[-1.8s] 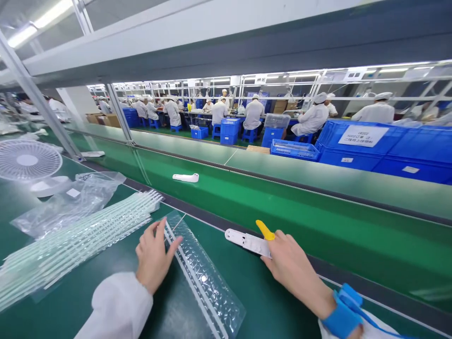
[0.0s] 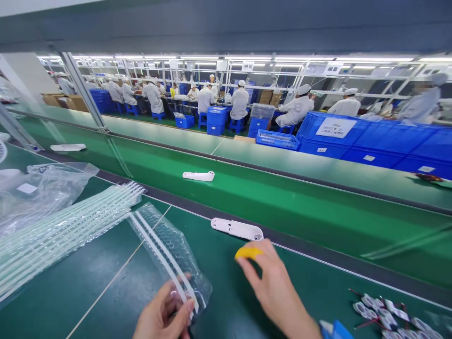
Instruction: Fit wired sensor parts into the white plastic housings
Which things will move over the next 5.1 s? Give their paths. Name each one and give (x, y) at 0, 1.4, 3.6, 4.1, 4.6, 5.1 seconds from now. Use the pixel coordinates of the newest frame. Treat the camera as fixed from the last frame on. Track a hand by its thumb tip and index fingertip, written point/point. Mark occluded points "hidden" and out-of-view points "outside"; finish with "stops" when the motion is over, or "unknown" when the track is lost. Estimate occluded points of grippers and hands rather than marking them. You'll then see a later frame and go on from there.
white plastic housing: (237, 229) (232, 294) (247, 256) (379, 249) stops
white plastic housing: (198, 176) (198, 176) (198, 176) (280, 198) (294, 190) (226, 256)
clear plastic sheet with white strips: (169, 259) (175, 246) (172, 248) (175, 251) (179, 255) (181, 260)
left hand: (192, 290)/(179, 261) (216, 313)/(215, 288) (199, 286)/(198, 262) unknown
right hand: (240, 258)/(235, 262) (265, 280)/(251, 286) (267, 263)/(259, 247) (284, 203)/(285, 198) (301, 208)/(302, 203) (239, 273)/(233, 256)

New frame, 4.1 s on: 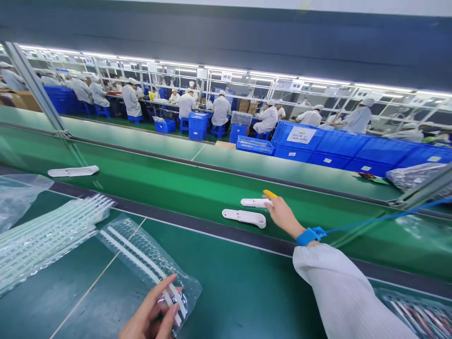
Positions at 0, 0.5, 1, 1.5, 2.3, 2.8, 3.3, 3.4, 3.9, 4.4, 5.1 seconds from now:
white plastic housing: (257, 202) (267, 194) (204, 268) (210, 267) (210, 267) (210, 267) (205, 266) (207, 269) (214, 299) (203, 303) (202, 306)
clear plastic sheet with white strips: (149, 271) (152, 275) (155, 280) (162, 296) (148, 289) (150, 290) (151, 299) (147, 297) (159, 289) stops
right hand: (260, 207)/(261, 201) (275, 210)/(276, 206) (218, 284)/(212, 267) (216, 305)/(208, 308) (198, 298)/(189, 310) (198, 303)/(188, 316) (217, 258)/(209, 261) (218, 252)/(212, 257) (227, 250)/(225, 260) (238, 282)/(240, 298) (251, 286)/(247, 303)

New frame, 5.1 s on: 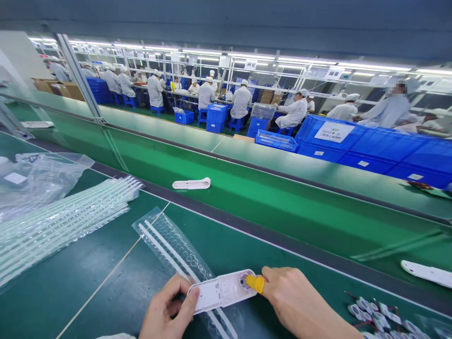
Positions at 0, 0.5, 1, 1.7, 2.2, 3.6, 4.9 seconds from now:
white plastic housing: (222, 291) (223, 291) (223, 291) (264, 219) (433, 270) stops
white plastic housing: (191, 184) (191, 184) (191, 184) (191, 184) (237, 200) (222, 234) (239, 292)
clear plastic sheet with white strips: (185, 266) (185, 266) (185, 266) (183, 270) (183, 264) (184, 253) (179, 243)
left hand: (200, 285)/(193, 309) (199, 285)/(193, 310) (199, 284)/(194, 309) (194, 277)/(193, 275) (193, 278)/(186, 253) (185, 286)/(182, 251) (233, 297)/(236, 283)
right hand: (272, 282)/(266, 297) (269, 281)/(264, 296) (269, 279)/(264, 296) (282, 229)/(278, 220) (251, 198)/(247, 198) (222, 247)/(216, 255) (274, 288)/(275, 304)

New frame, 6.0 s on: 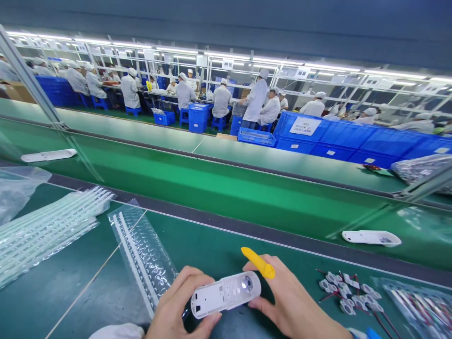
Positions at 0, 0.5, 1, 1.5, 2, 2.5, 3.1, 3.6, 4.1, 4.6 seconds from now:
white plastic housing: (226, 293) (244, 198) outside stops
small grey wired sensor part: hidden hidden hidden hidden hidden (371, 289) (392, 328) outside outside outside
right hand: (253, 291)/(246, 266) (253, 199)/(256, 194) outside outside outside outside outside outside outside outside

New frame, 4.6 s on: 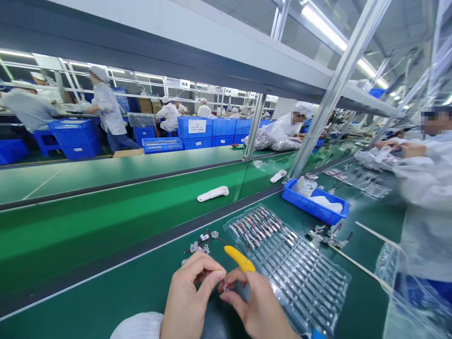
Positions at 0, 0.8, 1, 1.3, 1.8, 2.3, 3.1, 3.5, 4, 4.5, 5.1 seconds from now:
small grey wired sensor part: (225, 286) (342, 239) (341, 240) hidden hidden hidden hidden hidden hidden hidden hidden
small grey wired sensor part: hidden (201, 264) (201, 264) (201, 264) (199, 266) (208, 273) (203, 270) (205, 276) (210, 278) (223, 288) (217, 297)
small metal cylinder with wires: hidden hidden hidden hidden (283, 238) (259, 287) (250, 301) (253, 303) (251, 300) (244, 304) hidden
left hand: (223, 268)/(225, 284) (191, 266)/(197, 260) (192, 266)/(196, 260) (198, 265)/(201, 254) (203, 267)/(202, 262) (208, 270)/(210, 264) (204, 264)/(207, 268) (205, 267)/(212, 269) (208, 272)/(213, 270) (215, 274)/(215, 282) (215, 278)/(221, 290)
right hand: (225, 294)/(224, 289) (349, 237)/(351, 239) (360, 236)/(355, 229) (323, 231)/(320, 228) (285, 236)/(284, 235) (237, 284)/(238, 285) (229, 289)/(230, 289) (230, 291)/(229, 290) (230, 285)/(230, 289) (221, 289)/(224, 288) (223, 296)/(222, 296)

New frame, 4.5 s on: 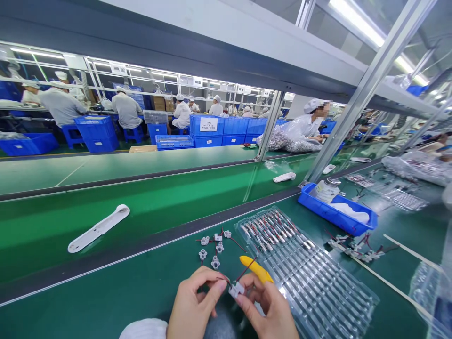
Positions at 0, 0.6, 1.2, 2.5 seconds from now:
white plastic housing: (100, 229) (100, 229) (144, 215) (151, 257)
small grey wired sensor part: (237, 289) (230, 298) hidden hidden
left hand: (230, 275)/(229, 283) (230, 279)/(236, 292) (160, 219)/(155, 210) (145, 270)/(142, 272)
right hand: (235, 291)/(238, 290) (237, 298)/(236, 297) (313, 251)/(315, 252) (298, 229)/(298, 230)

